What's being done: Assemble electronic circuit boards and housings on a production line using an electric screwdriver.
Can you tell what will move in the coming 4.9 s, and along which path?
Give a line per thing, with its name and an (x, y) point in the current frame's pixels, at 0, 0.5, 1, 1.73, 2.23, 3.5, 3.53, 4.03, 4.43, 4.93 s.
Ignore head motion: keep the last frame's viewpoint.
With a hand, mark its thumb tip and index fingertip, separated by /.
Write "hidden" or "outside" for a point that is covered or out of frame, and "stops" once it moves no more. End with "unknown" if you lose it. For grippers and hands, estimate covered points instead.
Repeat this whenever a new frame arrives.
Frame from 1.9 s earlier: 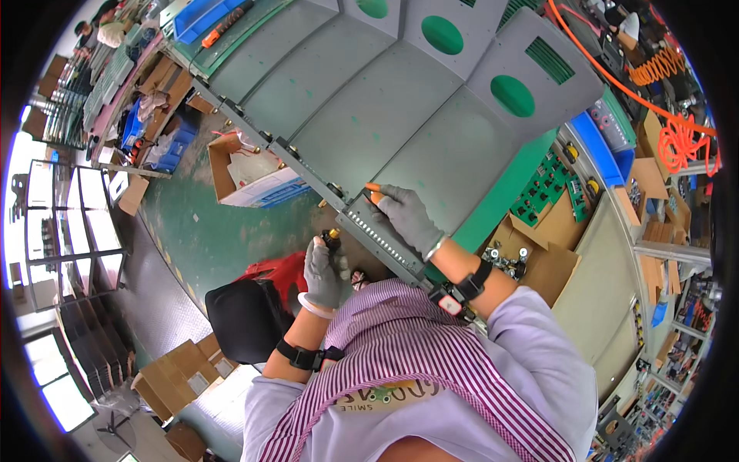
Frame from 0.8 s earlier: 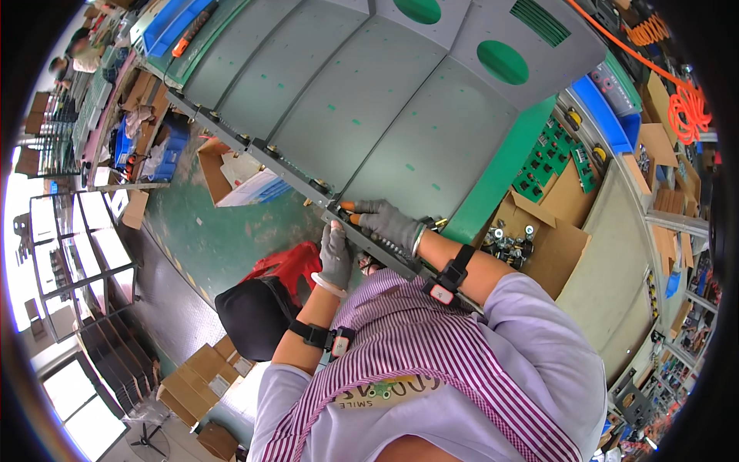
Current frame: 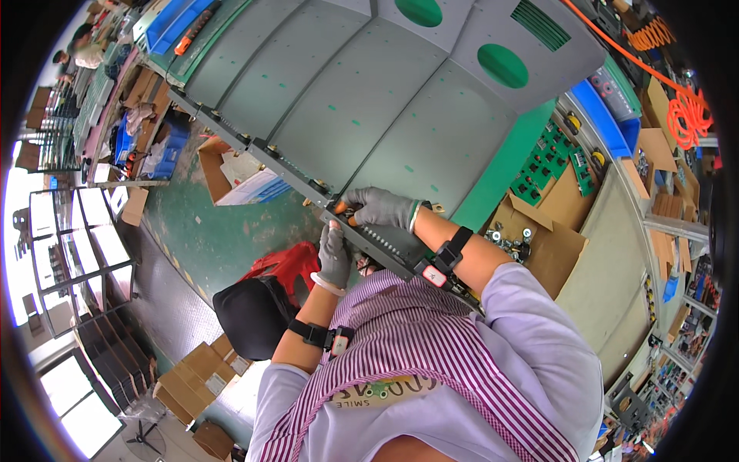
black and brass connector socket: hidden hidden hidden hidden hidden (352, 281) (342, 276) (354, 259) (372, 262) (379, 266)
left hand: (329, 222)/(346, 227) (333, 220)/(348, 223) (332, 220)/(348, 226) (335, 219)/(351, 223) (321, 225)/(332, 224) (362, 291)/(346, 267) (357, 282)/(344, 260) (326, 246)/(359, 254) (353, 247)/(385, 249) (362, 259)/(389, 263)
right hand: (349, 219)/(338, 212) (354, 213)/(345, 203) (346, 205)/(350, 202) (349, 198)/(366, 206) (418, 216)/(412, 207) (348, 262)/(351, 258) (349, 256)/(353, 249) (390, 239)/(390, 215) (392, 262)/(388, 245) (394, 268)/(385, 245)

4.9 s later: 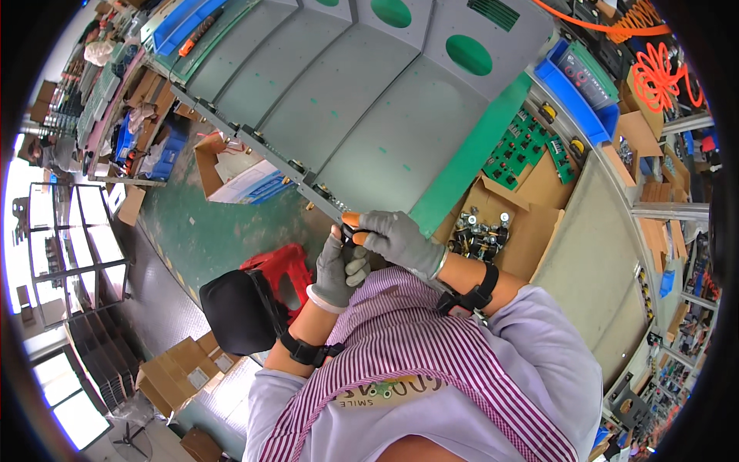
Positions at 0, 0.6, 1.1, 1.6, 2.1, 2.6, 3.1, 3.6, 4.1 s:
black and brass connector socket: (349, 237) (359, 234) (361, 232) (364, 232) (365, 234) (368, 239) (381, 241) (380, 235) (379, 235)
left hand: (332, 228)/(358, 234) (344, 235)/(362, 239) (351, 238)/(365, 240) (356, 235)/(369, 239) (350, 232)/(367, 239) (355, 233)/(375, 249) (366, 230)/(382, 245) stops
right hand: (363, 240)/(355, 217) (372, 221)/(366, 215) (376, 229)/(365, 218) (379, 229)/(367, 219) (379, 234)/(367, 223) (376, 233)/(369, 227) (387, 234)/(377, 230) (389, 229)/(383, 221) (384, 227)/(379, 226)

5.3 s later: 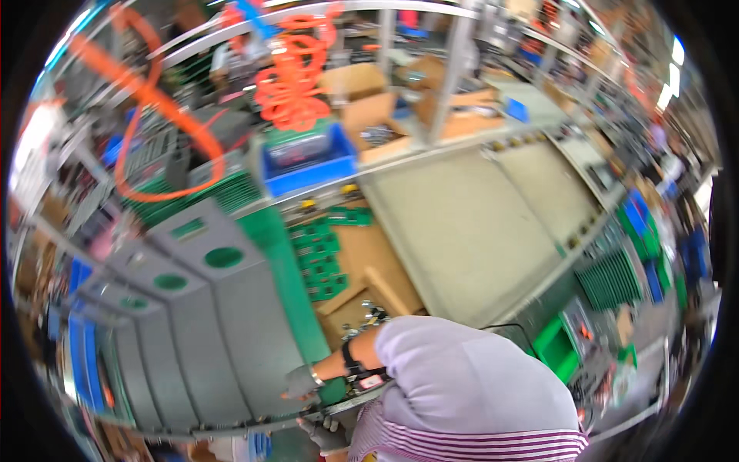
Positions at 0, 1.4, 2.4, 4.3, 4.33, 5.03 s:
black pneumatic ratchet wrench: hidden (165, 65) (307, 395) (276, 397) stops
left hand: (297, 418)/(310, 408) (301, 405)/(297, 408) (285, 411)/(279, 405) (284, 415)/(264, 428) (286, 413)/(268, 428) (291, 410)/(275, 425)
right hand: (286, 399)/(305, 399) (180, 99)/(171, 96) (322, 366)/(310, 350) (302, 389)/(309, 387) (300, 391)/(306, 389) (303, 397)/(311, 395)

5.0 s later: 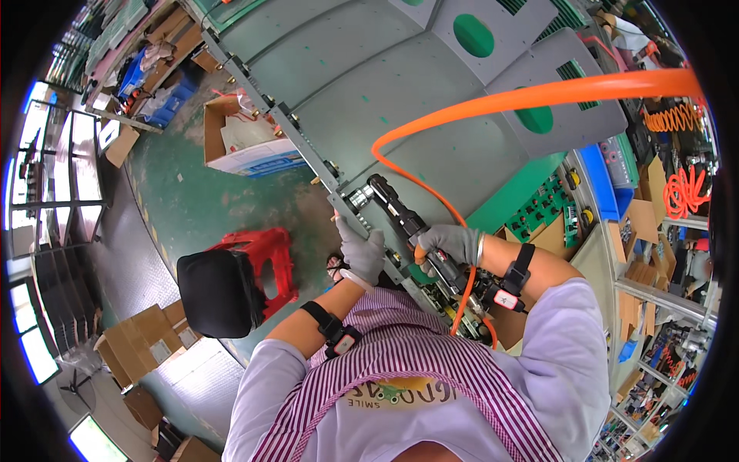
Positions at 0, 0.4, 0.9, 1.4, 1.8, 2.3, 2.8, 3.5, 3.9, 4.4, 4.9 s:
black pneumatic ratchet wrench: (416, 231) (417, 226) (398, 199) (406, 197) (406, 186) (356, 142) (352, 145) (323, 122) (325, 126) (322, 117) (289, 75)
left hand: (376, 229)/(340, 212) (375, 228)/(343, 211) (317, 144)/(293, 137) (331, 149)/(307, 141) (327, 153)/(298, 144) (324, 157)/(300, 140) (327, 163)/(292, 146) (253, 92)/(253, 93) (262, 89)/(256, 92) (255, 89)/(250, 89) (267, 101)/(247, 99)
right hand: (417, 250)/(419, 256) (421, 244)/(420, 246) (401, 217)/(403, 223) (413, 224)/(406, 217) (415, 210)/(412, 209) (355, 157)/(359, 167) (354, 166)/(359, 172) (325, 136)/(327, 143) (325, 145)/(326, 156) (324, 136)/(326, 146) (279, 86)/(285, 98)

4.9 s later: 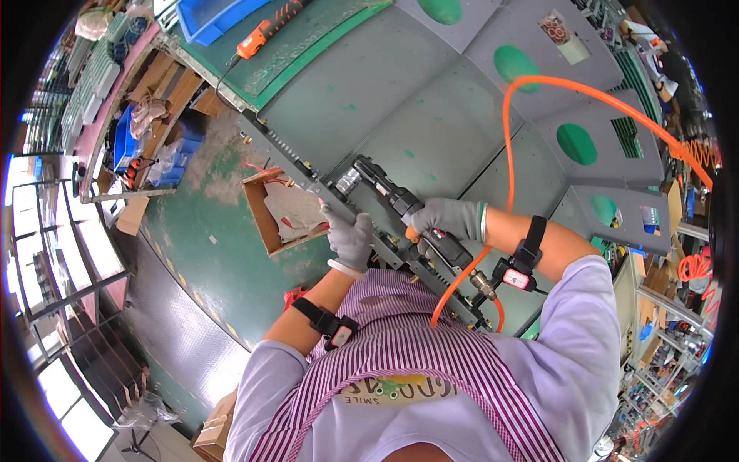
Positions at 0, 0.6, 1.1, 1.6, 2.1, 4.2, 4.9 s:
black pneumatic ratchet wrench: (412, 210) (411, 213) (398, 176) (378, 184) (379, 181) (709, 243) hidden
left hand: (361, 212)/(324, 201) (363, 215)/(332, 201) (309, 205)/(284, 190) (283, 140)/(271, 141) (289, 142)/(263, 140) (302, 174)/(282, 162) (383, 307)/(383, 292)
right hand: (410, 233)/(415, 241) (414, 237)/(414, 242) (402, 203)/(404, 208) (382, 207)/(382, 213) (387, 206)/(388, 215) (708, 236)/(713, 228) unknown

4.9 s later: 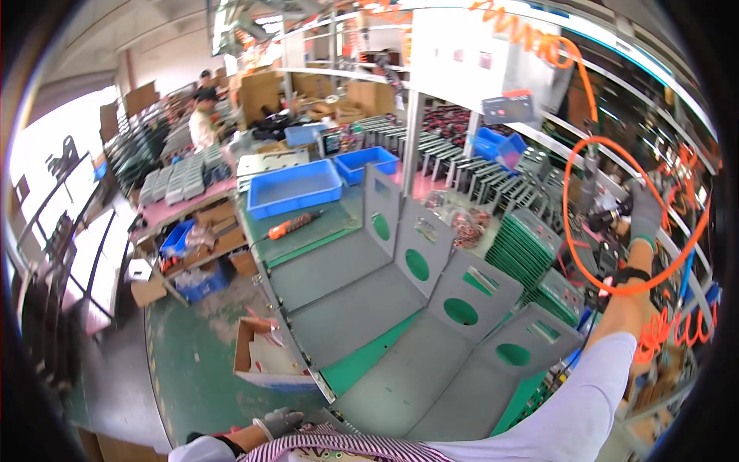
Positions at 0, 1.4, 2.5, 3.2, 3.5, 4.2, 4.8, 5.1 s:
gray bent metal housing panel: (468, 404) (454, 439) (502, 439) hidden hidden outside outside outside
left hand: (299, 426)/(304, 418) (343, 454)/(349, 460) (366, 396)/(376, 399) outside outside outside outside outside
right hand: (638, 197)/(636, 186) outside outside unknown

